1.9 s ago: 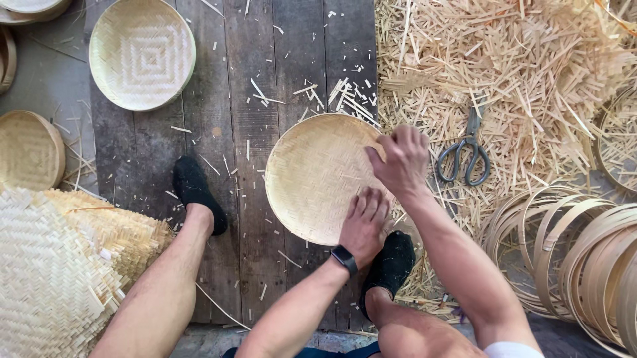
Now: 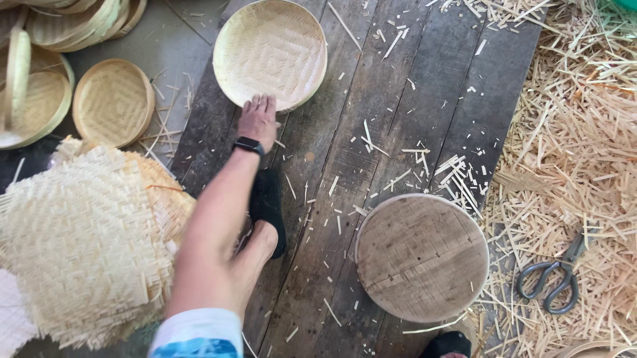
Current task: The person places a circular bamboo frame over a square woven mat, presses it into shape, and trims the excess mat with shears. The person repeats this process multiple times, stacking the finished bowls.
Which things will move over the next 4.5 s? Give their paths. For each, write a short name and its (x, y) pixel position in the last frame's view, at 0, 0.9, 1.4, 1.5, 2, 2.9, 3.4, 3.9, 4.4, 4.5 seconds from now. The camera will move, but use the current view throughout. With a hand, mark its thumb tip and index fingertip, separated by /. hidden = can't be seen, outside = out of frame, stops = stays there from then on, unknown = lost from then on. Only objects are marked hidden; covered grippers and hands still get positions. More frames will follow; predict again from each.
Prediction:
woven bamboo mat: (80, 239) (105, 236) outside (65, 222) (413, 238) (438, 256) (403, 238) (383, 213) (413, 245) (413, 245)
left hand: (274, 122)/(271, 98) (155, 291)/(144, 267) outside (132, 315)/(128, 312) (399, 286)/(393, 260) (406, 306)/(405, 305) (345, 234)/(336, 223) (340, 223)/(319, 200) (398, 233)/(374, 201) (433, 261)/(413, 224)
right hand: (445, 330)/(444, 326) (428, 312)/(418, 308) (452, 302)/(440, 301) (466, 299)/(448, 294) (469, 281)/(474, 282) (399, 284)/(409, 253) (396, 284)/(407, 254) outside outside outside

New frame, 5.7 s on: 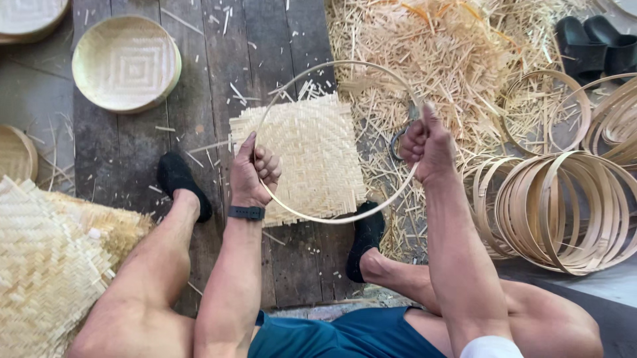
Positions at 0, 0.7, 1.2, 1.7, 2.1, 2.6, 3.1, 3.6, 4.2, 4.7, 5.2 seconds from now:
woven bamboo mat: (298, 159) (298, 159) (298, 159) (298, 159) (298, 159) (298, 159) (298, 159) (298, 159) (295, 148) (291, 145) (296, 163)
circular bamboo hoop: (338, 141) (334, 128) (336, 133) (313, 162) (299, 151) (295, 158) (298, 161) (296, 157) (298, 156) (293, 153) (297, 167)
left hand: (248, 132)/(255, 155) (236, 136)/(248, 158) (254, 142)/(247, 135) (232, 151)/(244, 162) (221, 154)/(232, 160) (244, 173)/(238, 169) (246, 173)/(239, 170) (246, 171)/(242, 170) (286, 111)/(284, 107) (280, 106)/(281, 110) (285, 116)/(280, 128)
right hand: (431, 102)/(425, 132) (428, 107)/(409, 133) (388, 116)/(363, 125) (381, 123)/(375, 145) (362, 128)/(359, 136) (343, 152)/(346, 141) (346, 151)/(350, 144) (345, 154)/(349, 147) (283, 211)/(277, 176) (293, 115)/(291, 105) (322, 117)/(326, 132)

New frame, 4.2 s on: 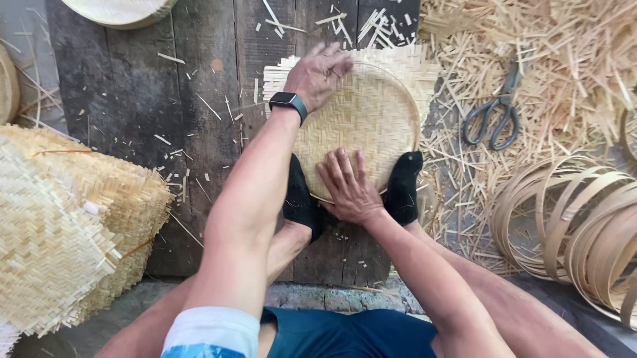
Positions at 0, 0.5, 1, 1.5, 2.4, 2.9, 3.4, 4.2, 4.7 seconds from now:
woven bamboo mat: (353, 129) (347, 121) (345, 136) (343, 147) (337, 145) (344, 119) (345, 113) (355, 136) (339, 144)
circular bamboo hoop: (353, 134) (347, 126) (345, 137) (343, 148) (337, 147) (343, 122) (344, 116) (355, 136) (338, 144)
round wooden mold: hidden hidden hidden hidden hidden hidden hidden (370, 137) (352, 141)
dark metal shears: (500, 107) (500, 107) (500, 107) (500, 107) (500, 107) (500, 107) (500, 107) (500, 107) (480, 107)
left hand: (352, 67)/(349, 55) (344, 53)/(342, 55) (343, 60)/(331, 74) (337, 67)/(326, 65) (269, 110)/(278, 123) (256, 138)/(252, 135) (312, 104)/(297, 92) (288, 100)/(318, 105) (378, 114)/(327, 101)
right hand: (321, 201)/(322, 161) (361, 74)/(361, 55) (399, 79)/(395, 97) (386, 68)/(394, 69) (395, 111)/(399, 85) (626, 303)/(617, 286) (493, 209)/(480, 202) (453, 122)/(424, 127) (450, 134)/(474, 129)

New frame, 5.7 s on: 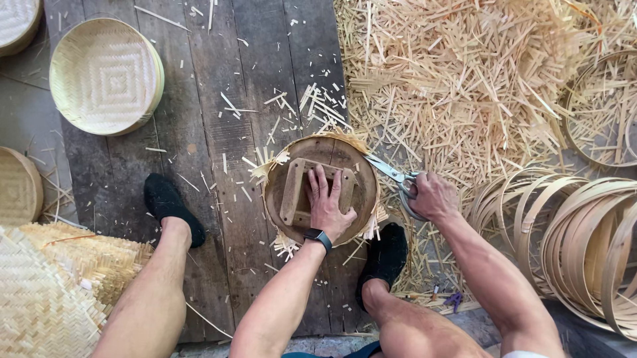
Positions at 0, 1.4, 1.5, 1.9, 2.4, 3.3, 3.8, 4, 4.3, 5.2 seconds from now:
woven bamboo mat: (320, 191) (318, 197) (319, 196) (317, 200) (316, 205) (307, 205) stops
circular bamboo hoop: (320, 191) (318, 197) (319, 196) (317, 200) (316, 205) (307, 205) stops
round wooden mold: (320, 191) (319, 197) (319, 196) (318, 200) (317, 204) (307, 204) stops
dark metal shears: (400, 180) (382, 165) (371, 159) (373, 161) (365, 163) (360, 166) (370, 164) (373, 172) (370, 169) (356, 164)
left hand: (352, 209)/(337, 167) (357, 203)/(320, 178) (359, 204)/(324, 174) (351, 222)/(327, 181) (339, 238)/(332, 191) (348, 204)/(309, 173) (342, 221)/(318, 178) (341, 222)/(319, 178) (335, 234)/(332, 187) (346, 209)/(307, 183)
right hand: (407, 186)/(420, 182) (393, 177)/(402, 163) (390, 173)/(391, 154) (380, 171)/(394, 156) (378, 170)/(390, 152) (371, 176)/(382, 158) (373, 178)/(394, 158) (378, 183)/(395, 165) (385, 176)/(392, 169) (368, 173)/(377, 159)

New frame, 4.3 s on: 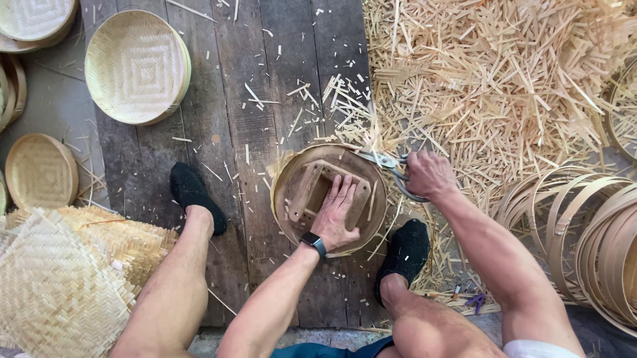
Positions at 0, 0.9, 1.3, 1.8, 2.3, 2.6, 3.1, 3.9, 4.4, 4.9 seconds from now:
dark metal shears: (394, 165) (379, 160) (374, 156) (375, 155) (376, 157) (394, 165) (418, 146) (476, 156) stops
left hand: (356, 229)/(354, 182) (368, 205)/(329, 177) (368, 218)/(336, 178) (359, 236)/(343, 188) (344, 249)/(347, 199) (324, 253)/(346, 212) (322, 243)/(341, 216) (359, 153)/(352, 149) (291, 171)/(285, 168) (296, 225)/(288, 220)
right hand: (410, 173)/(417, 166) (392, 169)/(402, 156) (389, 168)/(400, 150) (386, 165)/(401, 153) (389, 167)/(402, 151) (405, 174)/(416, 158) (426, 159)/(431, 159) (385, 191)/(388, 191) (381, 210)/(385, 206) (388, 207)/(390, 202)

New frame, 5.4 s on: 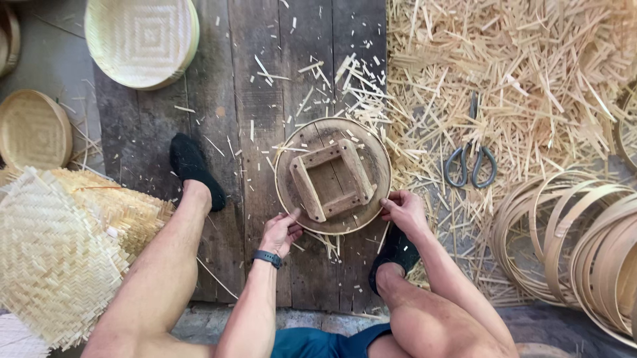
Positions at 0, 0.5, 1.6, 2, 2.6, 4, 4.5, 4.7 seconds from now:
woven bamboo mat: (332, 176) (379, 159) (347, 169) (334, 158) (110, 36) (105, 48) stops
circular bamboo hoop: (332, 176) (381, 165) (347, 169) (334, 158) (110, 36) (105, 48) stops
round wooden mold: (332, 177) (383, 177) hidden hidden (303, 171) stops
woven bamboo mat: hidden hidden (72, 263) (72, 263) (72, 263) (64, 251) (14, 174) (282, 127)
left hand: (296, 212)/(294, 213) (335, 201)/(327, 170) (295, 124)/(293, 122) (367, 220)/(377, 200) (182, 105)/(189, 90) (137, 255)/(94, 251) (83, 231)/(80, 226) (244, 217)/(257, 206)
right hand: (381, 196)/(386, 193) (421, 157)/(387, 152) (415, 210)/(403, 203) (410, 218)/(405, 213) (406, 218)/(403, 213) (365, 226)/(362, 227) (388, 204)/(380, 204) (431, 171)/(402, 171)

